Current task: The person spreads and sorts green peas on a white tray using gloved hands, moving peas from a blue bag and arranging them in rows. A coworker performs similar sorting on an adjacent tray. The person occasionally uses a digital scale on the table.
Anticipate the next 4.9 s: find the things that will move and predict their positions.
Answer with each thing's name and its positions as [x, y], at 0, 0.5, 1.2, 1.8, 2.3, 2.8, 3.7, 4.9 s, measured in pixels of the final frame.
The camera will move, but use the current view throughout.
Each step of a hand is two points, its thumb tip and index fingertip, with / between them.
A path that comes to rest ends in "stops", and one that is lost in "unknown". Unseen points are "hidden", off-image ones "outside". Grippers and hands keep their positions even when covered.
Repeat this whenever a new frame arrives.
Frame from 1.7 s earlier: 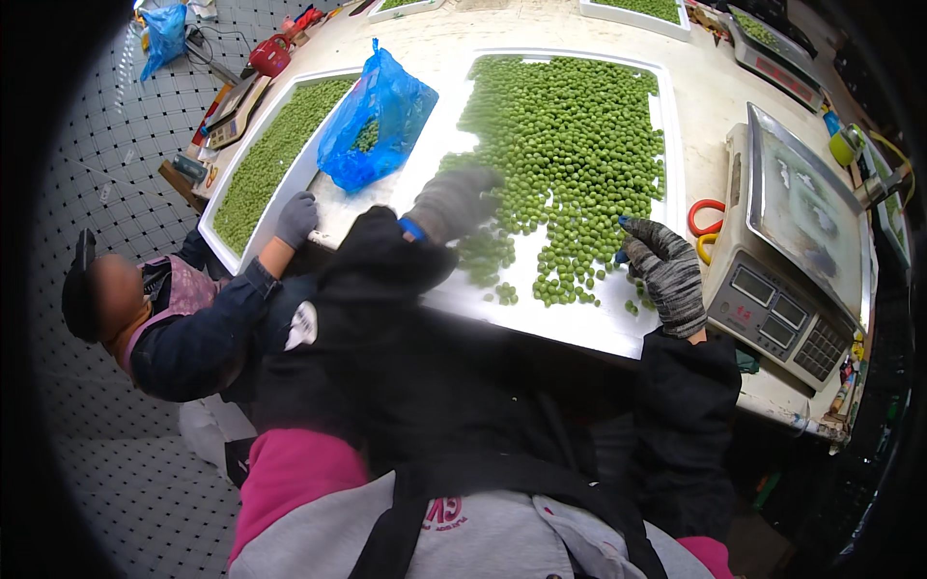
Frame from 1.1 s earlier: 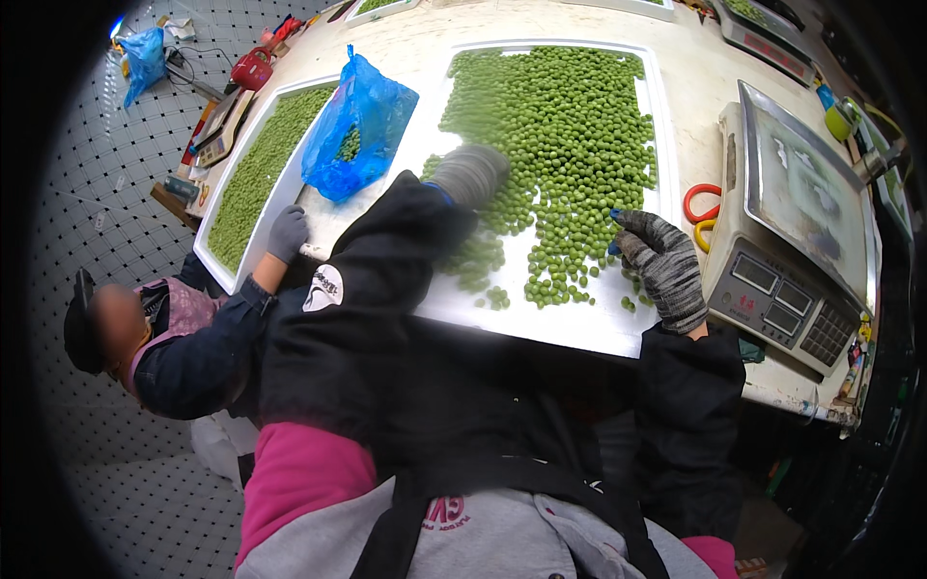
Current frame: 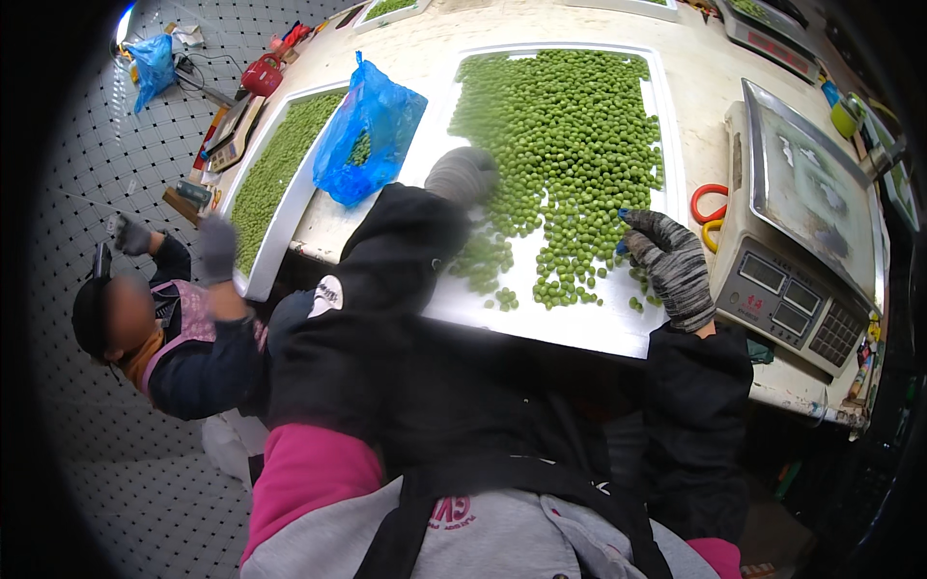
left hand: [493, 179]/[487, 174] [492, 184]/[486, 185] [474, 175]/[467, 180] [429, 305]/[433, 289] [444, 227]/[461, 212] [426, 212]/[438, 200] [493, 270]/[500, 259] [487, 247]/[498, 229]
right hand: [631, 234]/[626, 220] [629, 237]/[625, 221] [629, 235]/[625, 220] [638, 247]/[635, 223] [548, 271]/[541, 224] [512, 232]/[511, 190] [473, 169]/[476, 166] [472, 149]/[482, 156]

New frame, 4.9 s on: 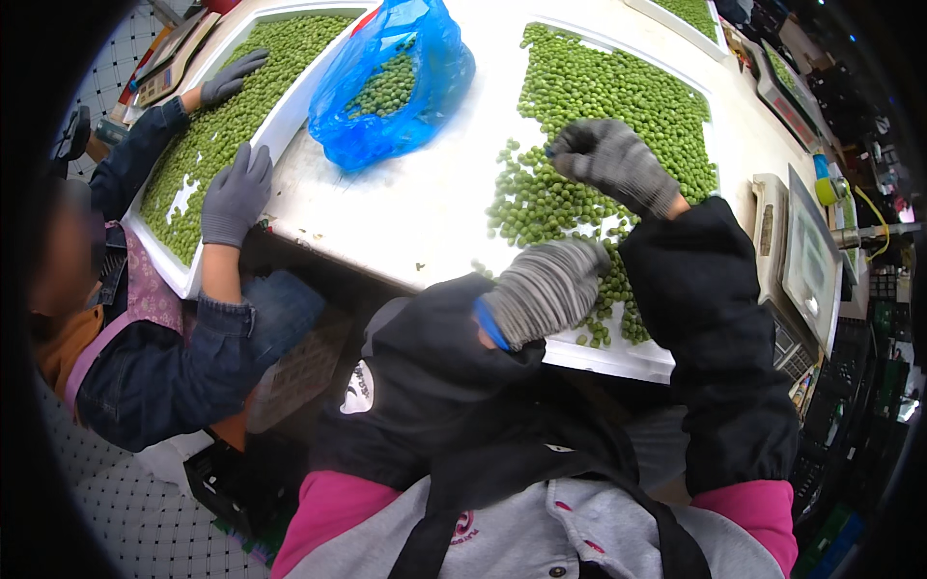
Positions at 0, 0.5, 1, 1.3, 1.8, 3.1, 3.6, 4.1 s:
green pea: [547, 146] [597, 233] [594, 234] [593, 234] hidden hidden hidden hidden
left hand: [593, 281]/[602, 260] [586, 223]/[591, 236] [578, 242]/[587, 239] [573, 247]/[586, 232] [577, 225]/[579, 254] [519, 231]/[506, 225] [523, 233]/[524, 223] [529, 224]/[522, 222]
right hand: [568, 149]/[571, 157] [602, 242]/[600, 230] [601, 244]/[599, 230] [606, 241]/[600, 225] [597, 246]/[596, 238] [615, 370]/[614, 359] [634, 333]/[631, 317] [588, 241]/[586, 235]

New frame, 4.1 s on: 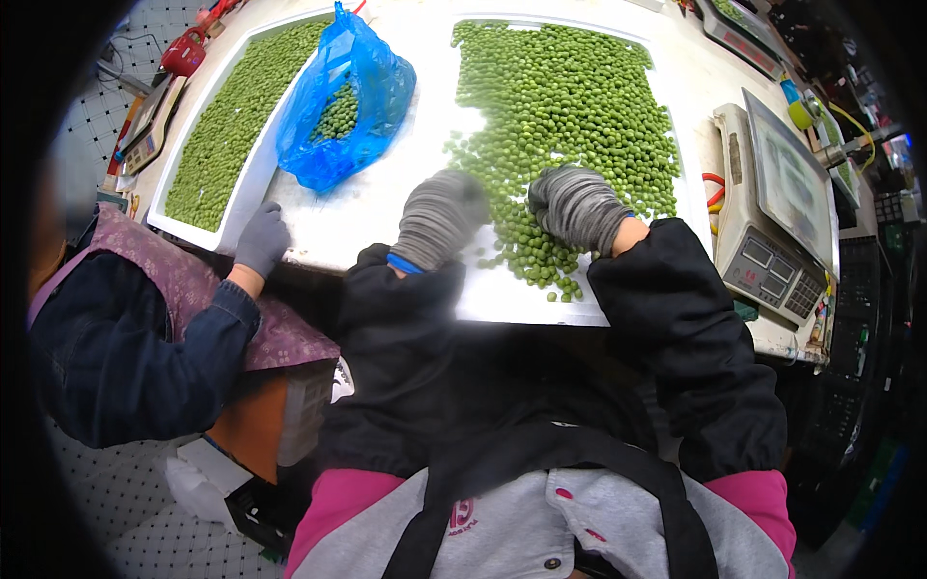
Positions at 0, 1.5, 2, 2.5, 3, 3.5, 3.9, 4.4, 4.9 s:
left hand: [481, 201]/[476, 202] [568, 299]/[581, 275] [585, 282]/[583, 296] [579, 270]/[578, 292] [528, 234]/[538, 230] [520, 234]/[523, 218] [549, 243]/[562, 242] [567, 258]/[581, 262] [558, 263]/[560, 225]
right hand: [544, 206]/[543, 201] [577, 255]/[569, 216] [645, 177]/[642, 158] [632, 193]/[628, 187] [684, 213]/[681, 196] [642, 250]/[639, 218] [651, 196]/[650, 163] [588, 172]/[587, 152] [547, 179]/[542, 168]

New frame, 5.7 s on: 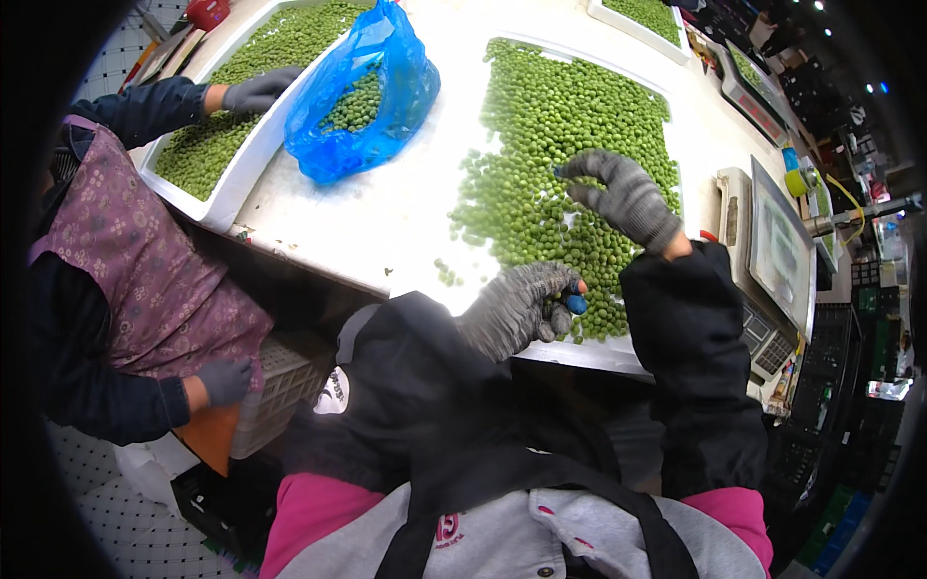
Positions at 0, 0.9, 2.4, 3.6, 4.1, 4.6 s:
green pea: hidden hidden hidden [529, 169] [529, 223] [546, 218]
left hand: [563, 318]/[578, 289] [545, 255]/[563, 263] [539, 246]/[554, 253] [510, 221]/[515, 214] [523, 227]/[524, 238] [527, 232]/[526, 244]
right hand: [567, 196]/[560, 179] [504, 158]/[506, 153] [509, 164]/[520, 157] [534, 174]/[519, 171] [533, 224]/[528, 227] [558, 221]/[540, 217]

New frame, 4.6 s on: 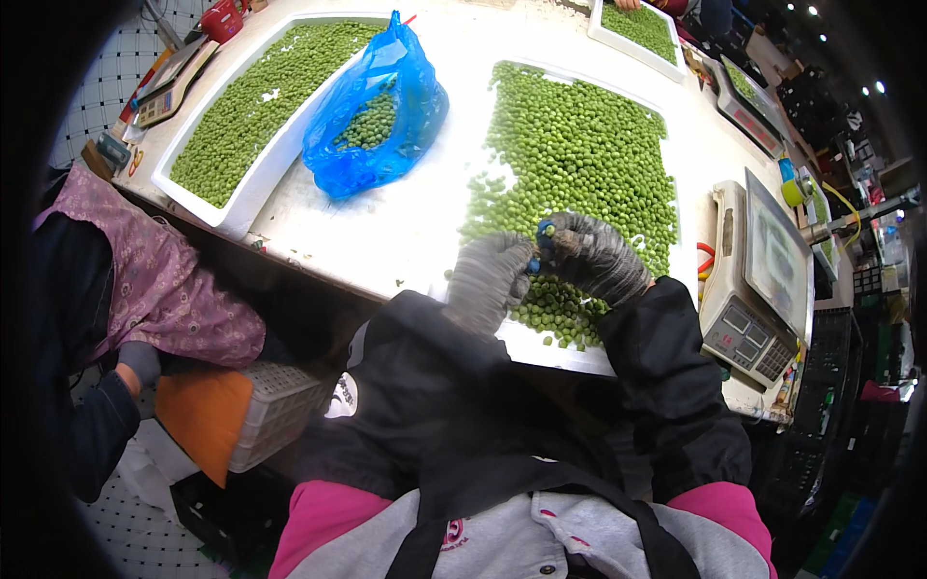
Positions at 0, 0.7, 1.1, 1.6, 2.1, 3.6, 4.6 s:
left hand: [532, 243]/[531, 255] [535, 295]/[538, 271] [395, 186]/[412, 182] [405, 118]/[391, 97] [498, 222]/[490, 221] [621, 298]/[613, 302] [615, 300]/[609, 304]
right hand: [561, 233]/[544, 230] [621, 271]/[612, 252] [668, 273]/[673, 249] [693, 272]/[697, 251] [694, 274]/[696, 259] [629, 307]/[622, 291] [626, 308]/[618, 293]

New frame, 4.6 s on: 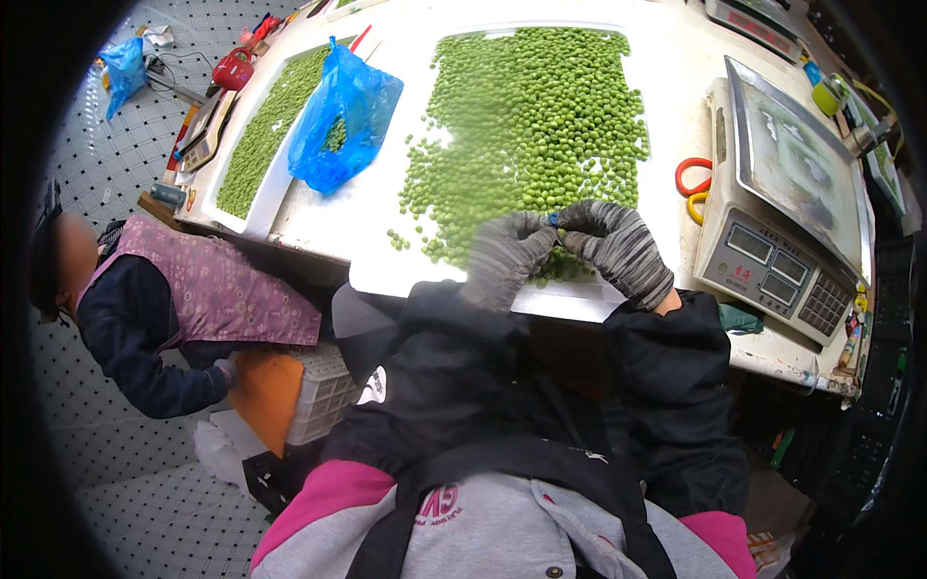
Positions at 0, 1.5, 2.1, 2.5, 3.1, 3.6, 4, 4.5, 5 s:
left hand: [554, 232]/[554, 237] [465, 220]/[460, 213] [523, 230]/[527, 219] [532, 230]/[530, 218] [453, 208]/[448, 195] [459, 171]/[455, 166] [522, 203]/[528, 201] [356, 134]/[357, 138] [405, 148]/[402, 137]
right hand: [567, 239]/[560, 224] [568, 220]/[569, 201] [541, 241]/[547, 226] [545, 239]/[548, 227] [588, 230]/[583, 217] [583, 221]/[587, 209] [560, 223]/[562, 198] [601, 200]/[602, 181] [663, 177]/[662, 160]

